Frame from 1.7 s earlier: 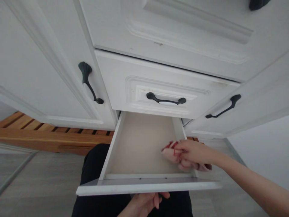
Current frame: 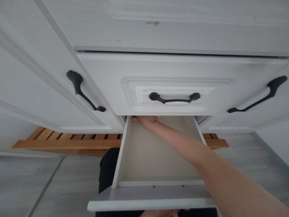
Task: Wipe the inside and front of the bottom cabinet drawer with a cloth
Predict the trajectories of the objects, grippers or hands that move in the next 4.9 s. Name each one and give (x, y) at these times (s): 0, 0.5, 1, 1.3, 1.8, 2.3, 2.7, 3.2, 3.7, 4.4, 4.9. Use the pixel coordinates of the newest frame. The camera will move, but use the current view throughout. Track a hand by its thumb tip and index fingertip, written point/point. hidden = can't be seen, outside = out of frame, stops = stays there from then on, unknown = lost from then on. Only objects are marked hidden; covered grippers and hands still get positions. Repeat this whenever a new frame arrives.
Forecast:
red and pink cloth: (136, 119) (140, 170) (142, 152) (143, 143) (136, 133) (154, 118) (157, 139) (162, 129) (171, 122) (140, 167) (141, 169)
left hand: (178, 198)/(186, 199) (174, 199)/(182, 196) (174, 198)/(183, 198) (173, 200)/(182, 202) (176, 199)/(184, 204) (172, 199)/(181, 203) (170, 205)/outside (173, 204)/(179, 207) outside (171, 198)/(180, 194) (165, 188)/(174, 189)
right hand: (135, 117)/(133, 116) (147, 175)/(147, 179) unknown

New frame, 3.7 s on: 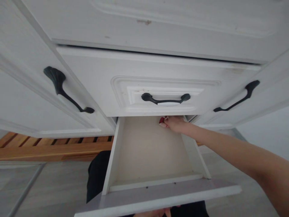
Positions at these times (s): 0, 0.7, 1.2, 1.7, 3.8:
red and pink cloth: (163, 122) (133, 169) (135, 171) (183, 167) hidden
left hand: outside (165, 197)/(173, 192) (159, 187)/(167, 187) (166, 194)/(174, 197) (162, 206)/outside
right hand: (168, 127)/(167, 126) (141, 172)/(136, 172) (145, 179)/(141, 177) (189, 171)/(187, 169) unknown

